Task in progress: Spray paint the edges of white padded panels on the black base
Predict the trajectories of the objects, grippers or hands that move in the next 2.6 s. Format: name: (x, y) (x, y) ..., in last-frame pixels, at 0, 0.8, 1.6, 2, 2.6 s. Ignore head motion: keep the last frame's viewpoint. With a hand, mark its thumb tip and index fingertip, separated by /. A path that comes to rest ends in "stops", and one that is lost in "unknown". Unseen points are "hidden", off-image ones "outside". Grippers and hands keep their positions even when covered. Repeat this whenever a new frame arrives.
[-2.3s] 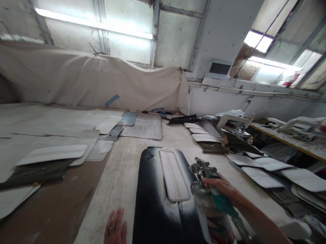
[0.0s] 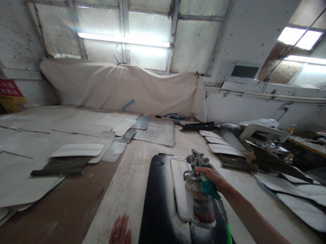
spray gun with teal handle and paint canister: (201, 185) (208, 205) outside outside outside
right hand: (195, 168)/(197, 172) (200, 183)/(204, 190) outside outside outside

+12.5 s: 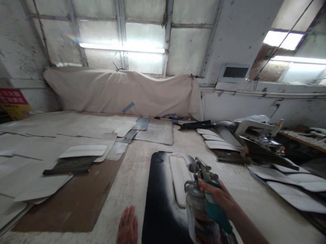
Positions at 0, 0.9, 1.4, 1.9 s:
spray gun with teal handle and paint canister: (202, 196) (202, 194) (209, 204) (214, 214)
right hand: (200, 179)/(203, 190) (198, 172)/(201, 180) (202, 179)/(205, 186) (210, 192)/(216, 204)

